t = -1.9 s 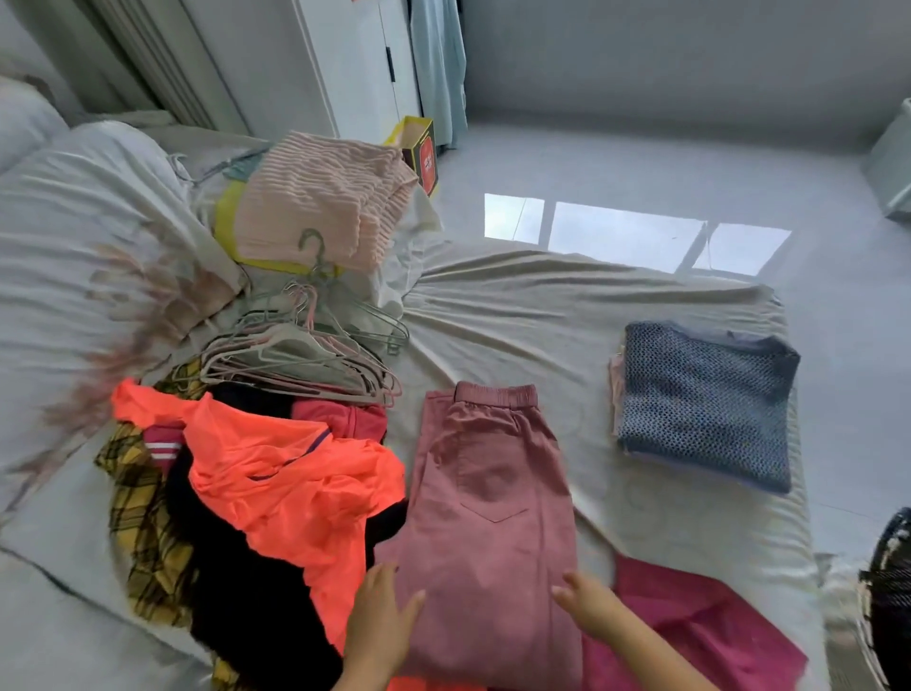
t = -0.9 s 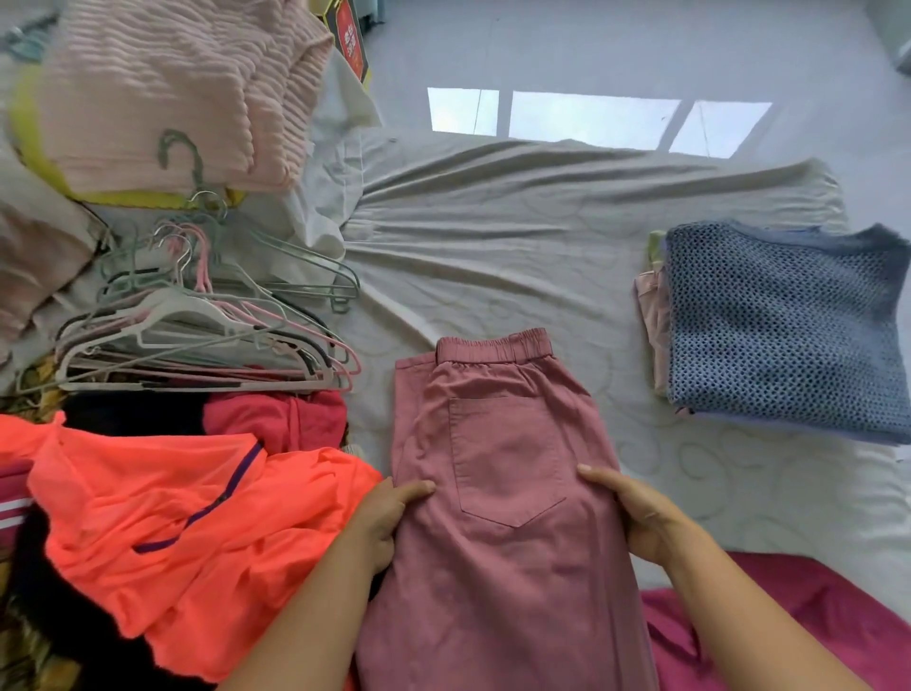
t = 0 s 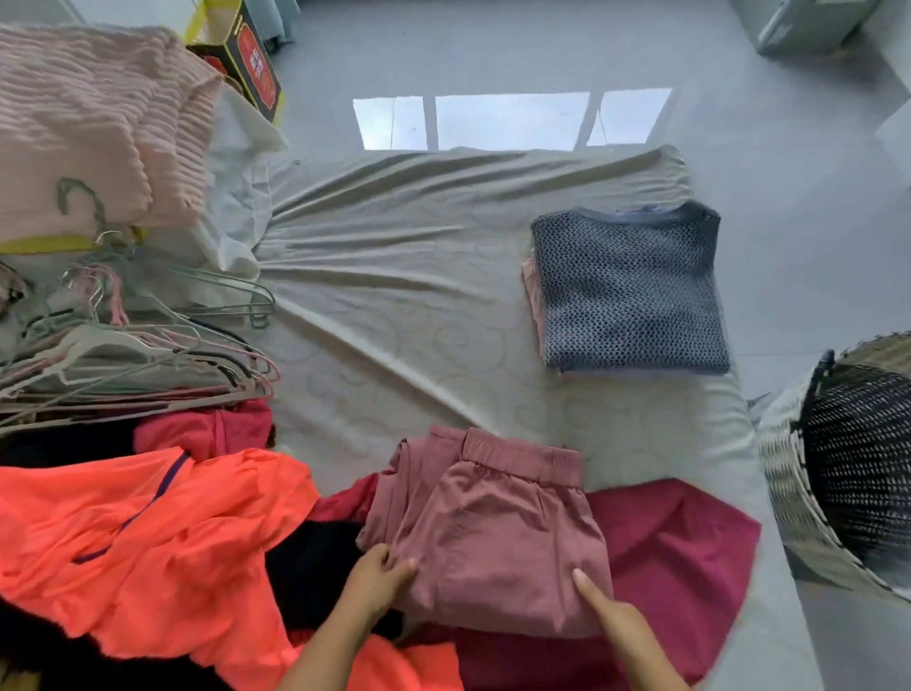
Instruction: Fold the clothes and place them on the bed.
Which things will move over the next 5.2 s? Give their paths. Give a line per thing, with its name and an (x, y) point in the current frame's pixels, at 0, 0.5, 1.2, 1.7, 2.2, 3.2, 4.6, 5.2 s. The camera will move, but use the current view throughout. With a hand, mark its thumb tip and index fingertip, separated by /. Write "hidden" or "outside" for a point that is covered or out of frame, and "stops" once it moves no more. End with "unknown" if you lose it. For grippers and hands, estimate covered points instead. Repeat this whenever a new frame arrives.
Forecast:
dusty pink trousers: (491, 539) (498, 536) (446, 390) (380, 314) stops
neon orange zip jacket: (149, 549) (149, 549) (149, 549) (149, 549) (175, 542) outside hidden hidden
left hand: (416, 564)/(399, 570) (430, 516)/(383, 507) (360, 401)/(362, 389) (375, 432)/(360, 399) (183, 488)/(168, 476) (240, 507)/(221, 484) unknown
right hand: (557, 571)/(566, 604) (567, 544)/(570, 577) (520, 414)/(525, 404) (489, 397)/(486, 376) (342, 506)/(323, 510) (907, 260)/outside unknown

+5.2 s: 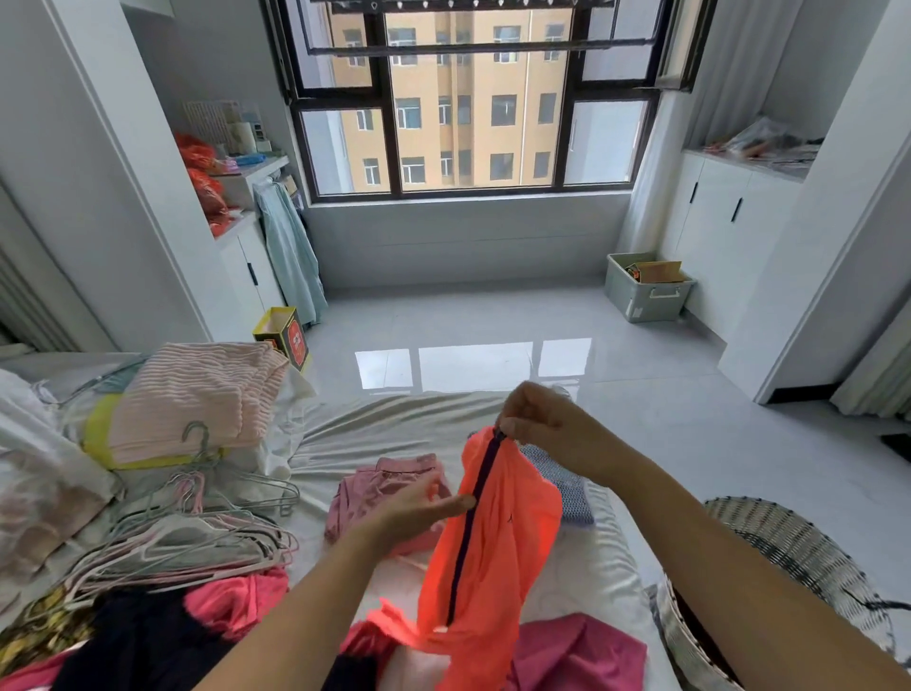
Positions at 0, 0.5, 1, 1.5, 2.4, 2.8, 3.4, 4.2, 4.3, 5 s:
neon orange zip jacket: (491, 549) (538, 548) (481, 475) (427, 505) (501, 490) (521, 529) (555, 584) (539, 561) (532, 558) (496, 442)
left hand: (482, 492)/(461, 487) (497, 403)/(510, 400) (485, 317)/(506, 315) (369, 303)/(389, 293) (359, 385)/(366, 384) (366, 405)/(357, 399) (380, 460)/(374, 463) (364, 439)/(354, 449) (371, 474)/(360, 470) (333, 324)/(339, 338)
right hand: (499, 428)/(504, 426) (552, 412)/(556, 415) (529, 480)/(517, 479) (495, 479)/(480, 463) (632, 370)/(622, 386) (640, 404)/(635, 418) (652, 448)/(657, 448) (671, 450)/(679, 448) (665, 416)/(670, 417) (651, 291)/(648, 299)

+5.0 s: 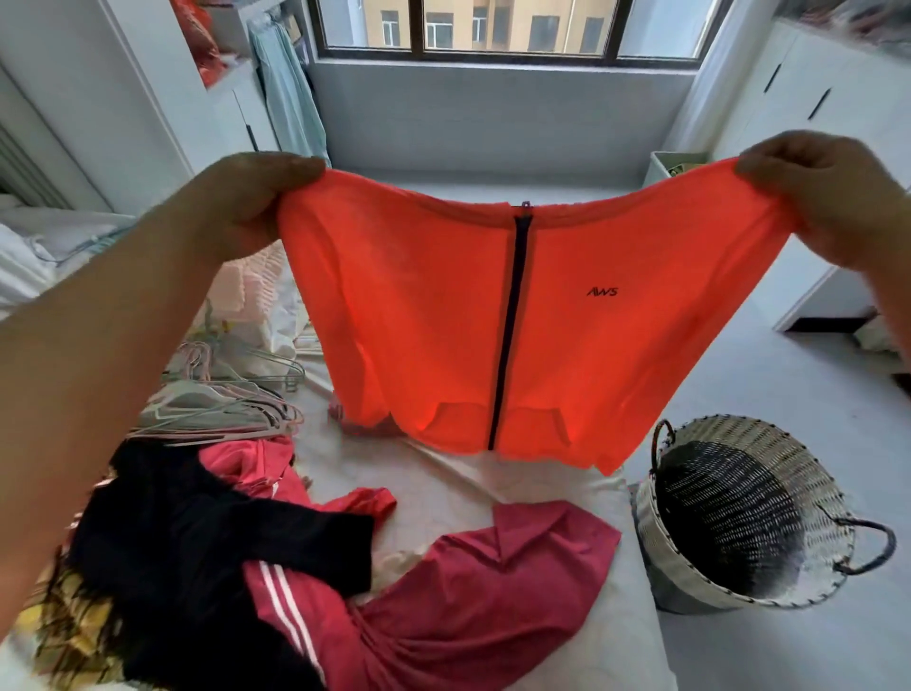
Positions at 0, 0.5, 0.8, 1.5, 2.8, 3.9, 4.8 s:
neon orange zip jacket: (512, 325) (509, 513) (497, 573) (490, 560) (493, 547) stops
left hand: (329, 172)/(334, 185) (362, 523)/(362, 532) (369, 678)/(364, 680) (460, 582)/(450, 569) (419, 602)/(422, 599) (443, 604)/(425, 592) (425, 596)/(429, 568)
right hand: (731, 158)/(728, 165) (658, 511)/(665, 525) (621, 683)/outside (523, 589)/(522, 583) (553, 610)/(561, 620) (476, 611)/(477, 580) (488, 570)/(487, 571)

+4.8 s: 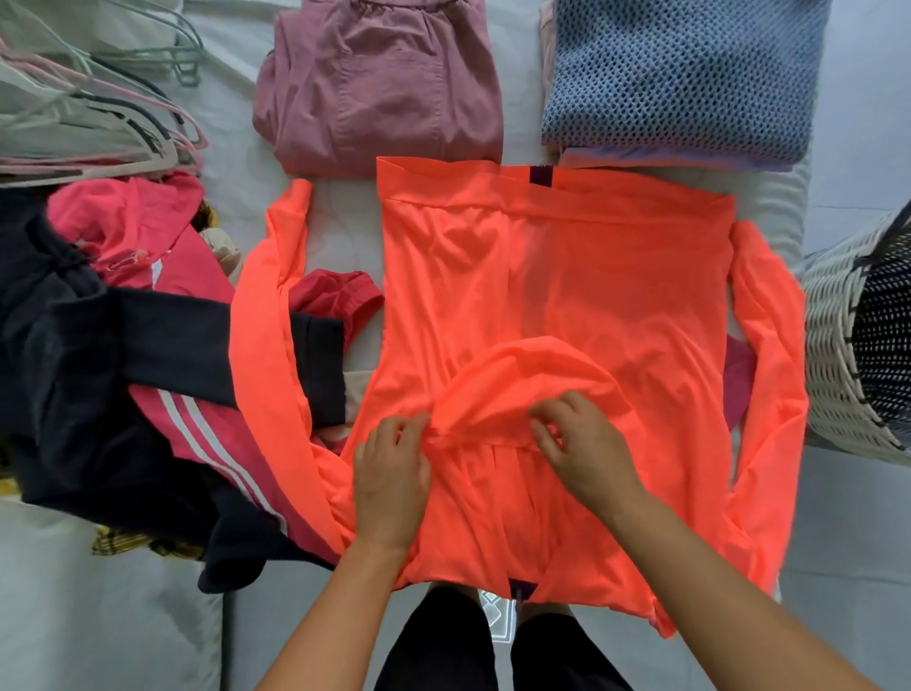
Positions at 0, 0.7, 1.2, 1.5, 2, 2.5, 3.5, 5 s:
neon orange zip jacket: (541, 382) (544, 379) (545, 380) (543, 380) (540, 377) (540, 392) (560, 385) (588, 397)
left hand: (421, 449)/(430, 410) (427, 443)/(419, 428) (413, 441)/(407, 435) (413, 437)/(409, 437) (474, 471)/(471, 413) (388, 403)/(366, 383) (505, 513)/(497, 476) (421, 509)/(401, 474)
right hand: (526, 424)/(524, 418) (591, 396)/(602, 364) (634, 424)/(636, 424) (639, 429)/(643, 420) (538, 416)/(539, 370) (508, 321)/(512, 316) (537, 210)/(530, 205) (486, 470)/(490, 474)

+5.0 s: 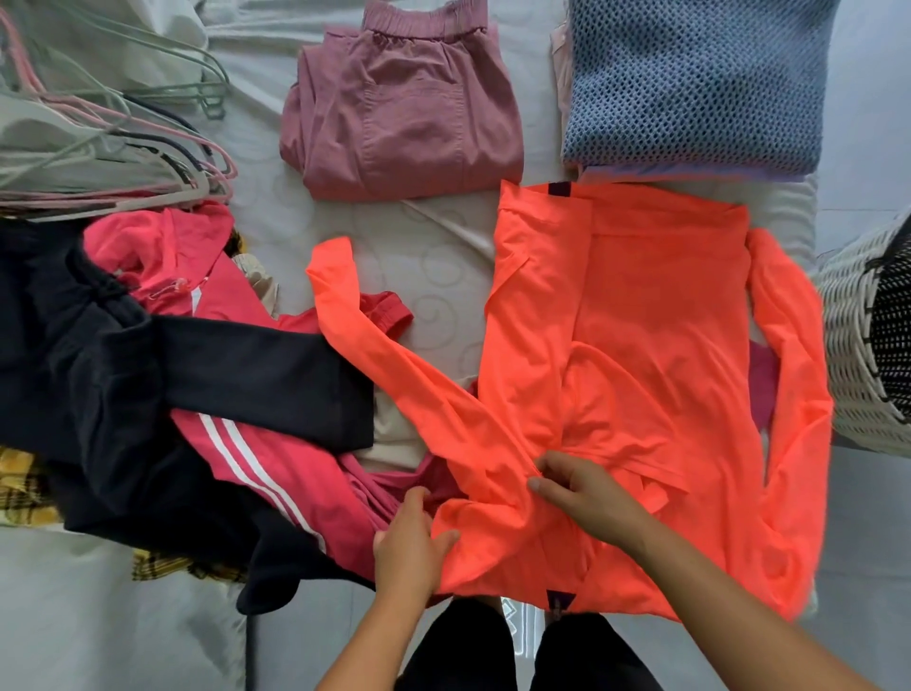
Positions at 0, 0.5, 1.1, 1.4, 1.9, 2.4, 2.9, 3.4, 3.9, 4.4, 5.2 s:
neon orange zip jacket: (619, 406) (619, 405) (615, 404) (616, 405) (635, 397) (618, 401) (613, 396) (621, 408) (628, 415) (624, 411) (570, 407)
left hand: (459, 522)/(436, 489) (525, 661)/(510, 568) (342, 298)/(333, 306) (287, 284)/(280, 285) (521, 132)/(497, 115) (537, 532)/(485, 498) (558, 642)/(528, 552) (577, 508)/(564, 465) (724, 289)/(746, 275) (731, 242)/(719, 241) (598, 377)/(599, 373)
right hand: (523, 481)/(528, 485) (550, 495)/(545, 490) (529, 502)/(537, 490) (464, 568)/(486, 526) (545, 551)/(550, 560) (572, 509)/(575, 526) (579, 442)/(580, 446) (704, 451)/(718, 436) (741, 524)/(791, 532) (738, 532)/(770, 544) (670, 498)/(675, 509)

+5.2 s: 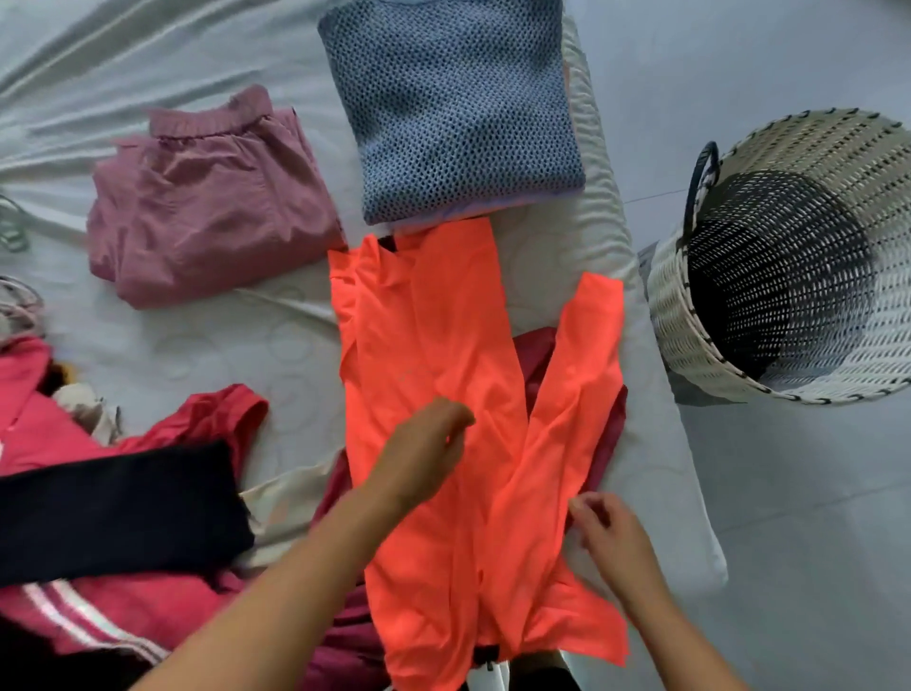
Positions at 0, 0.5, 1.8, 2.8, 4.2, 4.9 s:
neon orange zip jacket: (448, 449) (444, 445) (445, 450) (417, 363) (424, 76) (445, 101)
left hand: (449, 418)/(458, 411) (511, 538)/(509, 523) (449, 553)/(434, 543) (311, 373)/(349, 372) (292, 44)/(313, 41) (394, 169)/(349, 134)
right hand: (558, 513)/(565, 523) (590, 318)/(602, 324) (529, 596)/(549, 580) (491, 327)/(491, 355) outside/(494, 9) (526, 110)/(534, 121)

